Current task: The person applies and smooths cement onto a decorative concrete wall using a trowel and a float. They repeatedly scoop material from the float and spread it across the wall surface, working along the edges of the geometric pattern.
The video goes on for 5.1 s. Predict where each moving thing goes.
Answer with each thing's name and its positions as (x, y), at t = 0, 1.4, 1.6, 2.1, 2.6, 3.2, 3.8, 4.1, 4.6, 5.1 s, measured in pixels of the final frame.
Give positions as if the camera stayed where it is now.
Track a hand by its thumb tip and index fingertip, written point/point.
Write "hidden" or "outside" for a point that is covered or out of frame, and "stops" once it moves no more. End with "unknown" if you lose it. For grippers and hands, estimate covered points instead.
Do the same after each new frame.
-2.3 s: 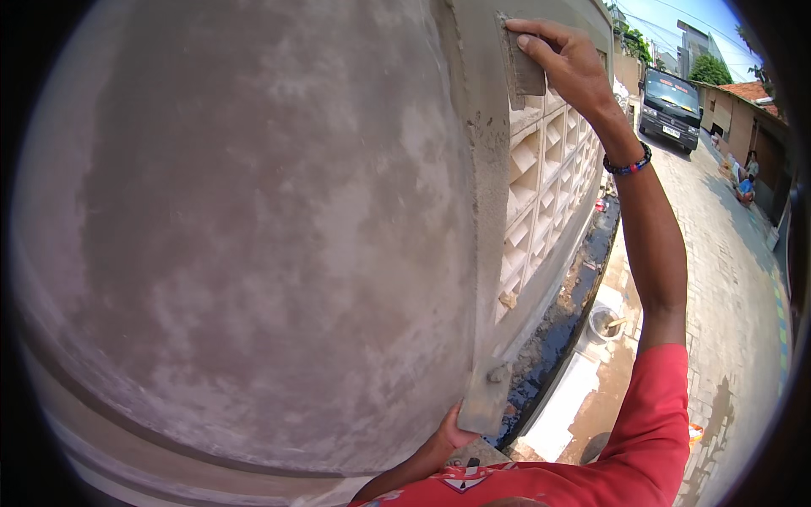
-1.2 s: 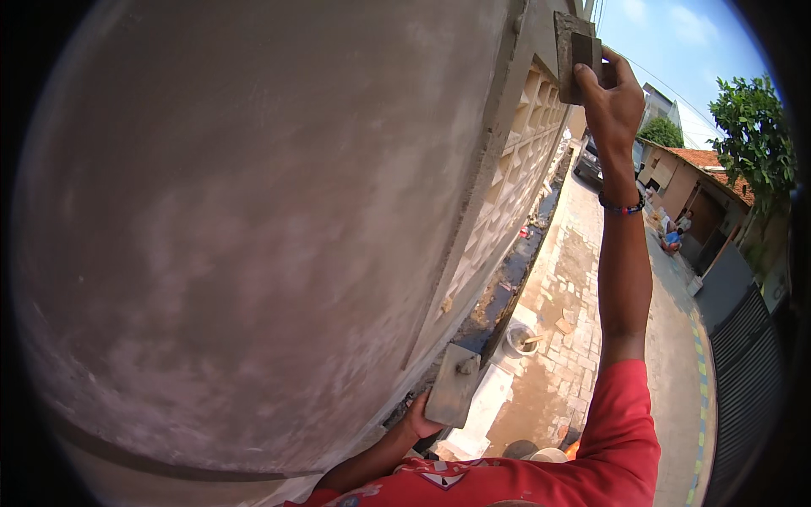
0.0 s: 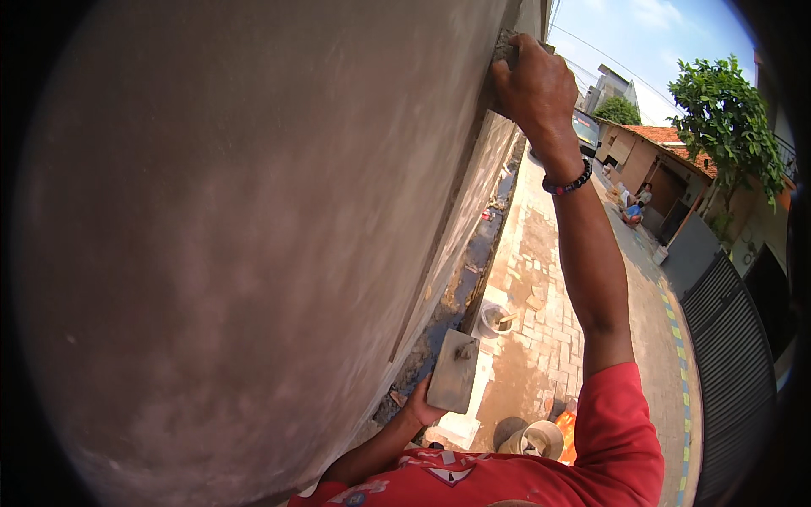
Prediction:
small hand trowel: (503, 63) (544, 59) (512, 76) (504, 101) (563, 42) (514, 48) (541, 60) (542, 2) (534, 59) (514, 89)
large rectangular float with cement: (454, 371) (438, 361) (444, 363) (448, 366) (449, 364) (451, 368) (440, 371) (433, 369) stops
left hand: (431, 371)/(456, 368) (418, 364)/(440, 360) (420, 365)/(443, 361) (428, 367)/(449, 364) (429, 367)/(451, 364) (432, 370)/(453, 367) (421, 371)/(443, 368) (412, 374)/(434, 368) stops
right hand: (505, 61)/(516, 42) (548, 59)/(557, 43) (514, 72)/(523, 54) (505, 99)/(513, 84) (573, 39)/(585, 24) (509, 35)/(526, 36) (553, 61)/(556, 39) (550, 2)/outside (541, 58)/(545, 35) (520, 92)/(524, 71)

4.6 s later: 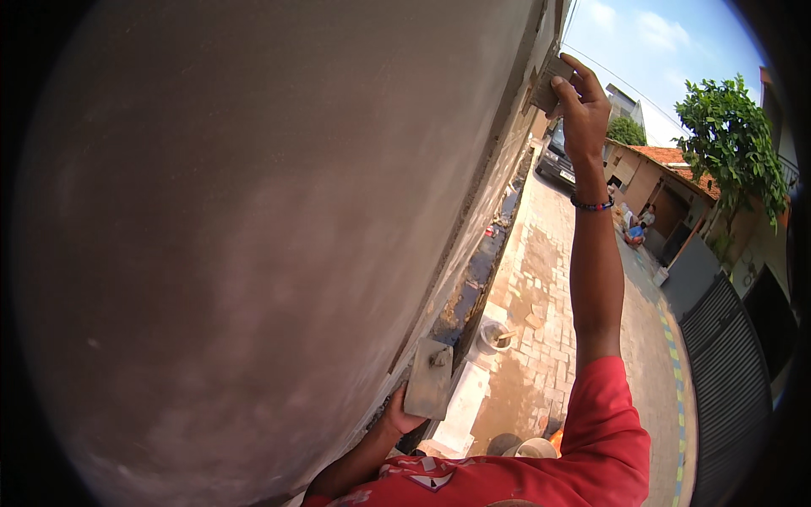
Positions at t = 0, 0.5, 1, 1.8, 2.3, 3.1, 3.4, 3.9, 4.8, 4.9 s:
small hand trowel: (549, 81) (528, 110) (550, 106) (506, 113) (561, 92) (498, 151) (511, 189) (507, 117) (491, 171) (502, 182)
large rectangular float with cement: (430, 379) (430, 381) (431, 382) (444, 384) (428, 389) (410, 388) (405, 394) (394, 397) (416, 393) (419, 394)
left hand: (410, 381)/(431, 377) (410, 384)/(432, 378) (412, 383)/(434, 379) (423, 388)/(445, 385) (408, 390)/(433, 387) (391, 393)/(413, 388) (386, 399)/(407, 395) (375, 403)/(397, 397) (396, 397)/(418, 392) (401, 396)/(425, 390)
right hand: (556, 80)/(561, 58) (534, 114)/(538, 93) (561, 104)/(573, 88) (506, 127)/(519, 124) (571, 88)/(566, 68) (511, 154)/(503, 132) (519, 183)/(509, 164) (523, 111)/(511, 92) (500, 179)/(500, 162) (509, 185)/(510, 166)

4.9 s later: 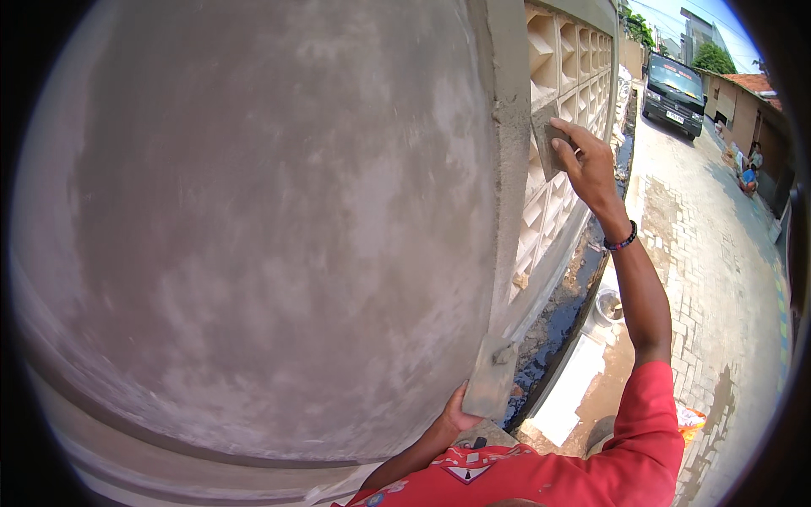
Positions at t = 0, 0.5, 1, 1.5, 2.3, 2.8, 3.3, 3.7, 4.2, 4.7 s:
small hand trowel: (549, 139) (531, 154) (510, 197) (509, 135) (496, 63) (512, 71) (519, 160) outside (542, 117) outside
large rectangular float with cement: (490, 378) (498, 377) (514, 377) (516, 379) (503, 379) (510, 374) (515, 374) (519, 373) (514, 373) (511, 372)
left hand: (472, 378)/(497, 374) (476, 380)/(501, 377) (492, 379)/(515, 378) (497, 379)/(518, 379) (478, 377)/(509, 376) (490, 375)/(513, 375) unknown
right hand: (559, 142)/(554, 119) (536, 153)/(537, 125) (508, 195)/(511, 174) (505, 138)/(511, 125) (496, 61)/(500, 49) (508, 50)/(513, 33) (514, 148)/(519, 130) outside (543, 88)/(543, 74) outside

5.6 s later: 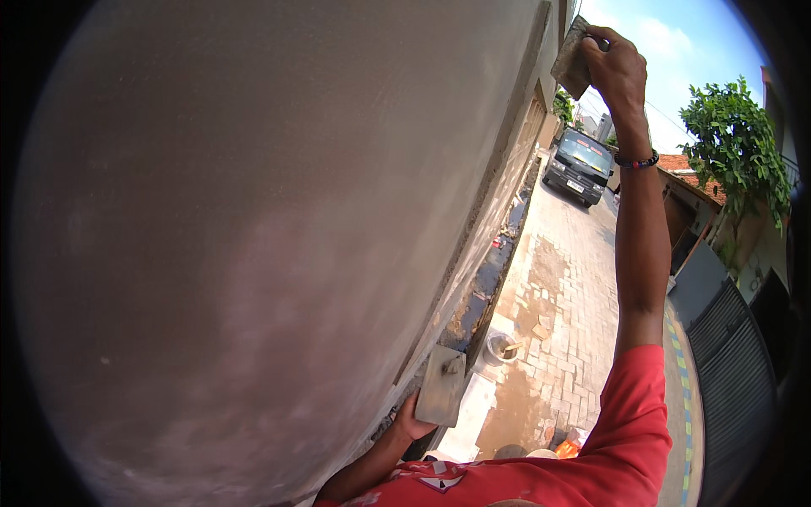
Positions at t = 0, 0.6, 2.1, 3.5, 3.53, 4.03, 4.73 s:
small hand trowel: (574, 58) (514, 111) (520, 163) (536, 116) (534, 115) (507, 129) (521, 118)
right hand: (587, 39)/(589, 27) (517, 92)/(528, 91) (532, 152)/(534, 139) (548, 104)/(546, 91) (545, 105)/(543, 92) (517, 118)/(518, 107) (534, 101)/(534, 91)

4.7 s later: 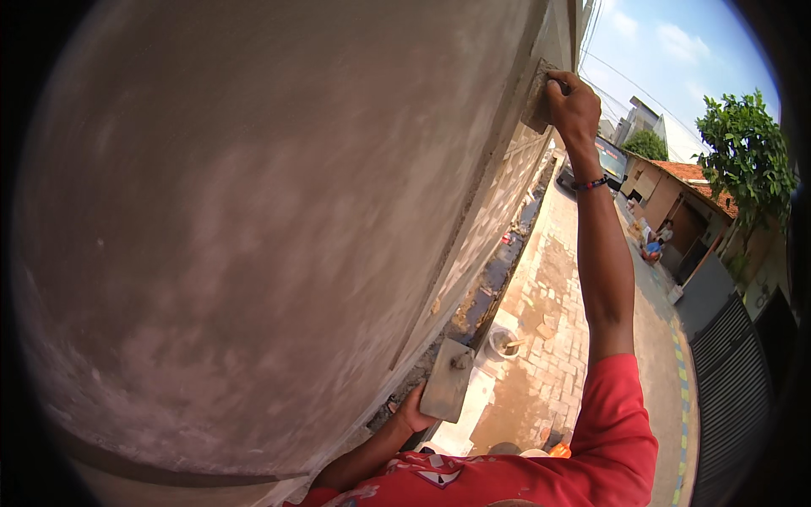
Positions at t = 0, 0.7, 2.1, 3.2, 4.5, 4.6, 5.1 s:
small hand trowel: (540, 96) (591, 35) (560, 34) (534, 105) (486, 423) (480, 454) (477, 441)
large rectangular float with cement: (447, 380) (443, 379) (450, 381) (421, 391) (405, 404) (406, 407) (438, 407)
left hand: (427, 381)/(449, 380) (422, 380)/(446, 378) (432, 380)/(453, 380) (405, 392)/(428, 392) (380, 402)/(405, 403) (384, 406)/(408, 406) (417, 400)/(441, 402)
right hand: (554, 78)/(554, 69) (595, 19)/(582, 10) outside/(568, 9) (537, 80)/(520, 71) (495, 422)/(490, 415) (489, 450)/(485, 443) (484, 447)/(487, 432)

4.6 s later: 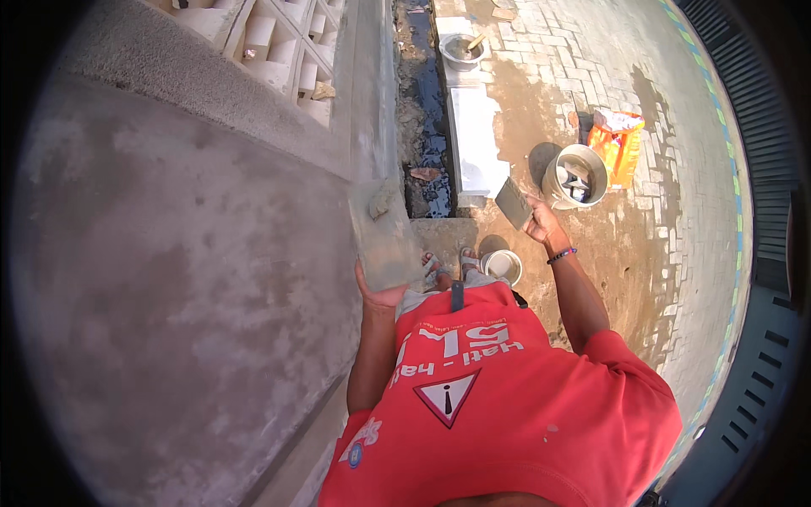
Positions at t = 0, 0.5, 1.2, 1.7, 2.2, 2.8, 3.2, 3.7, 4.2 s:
small hand trowel: (513, 204) (498, 196) (473, 114) (432, 43) (409, 50) (435, 80) (488, 78) (457, 54) outside
large rectangular float with cement: (384, 234) (415, 208) (389, 157) (395, 89) (391, 79) (367, 99) (373, 134) (389, 110) (386, 76)
left hand: (361, 255)/(385, 231) (387, 219)/(414, 202) (367, 169)/(391, 153) (373, 101)/(392, 79) (372, 89)/(386, 69) (346, 119)/(359, 96) (350, 150)/(369, 127) (368, 132)/(382, 109) (372, 90)/(377, 70)
right hand: (520, 195)/(511, 189) (511, 201)/(504, 178) (481, 115)/(477, 98) (437, 44)/(432, 28) (422, 55)/(408, 34) (451, 80)/(430, 62) (493, 80)/(489, 60) (464, 56)/(454, 41) outside

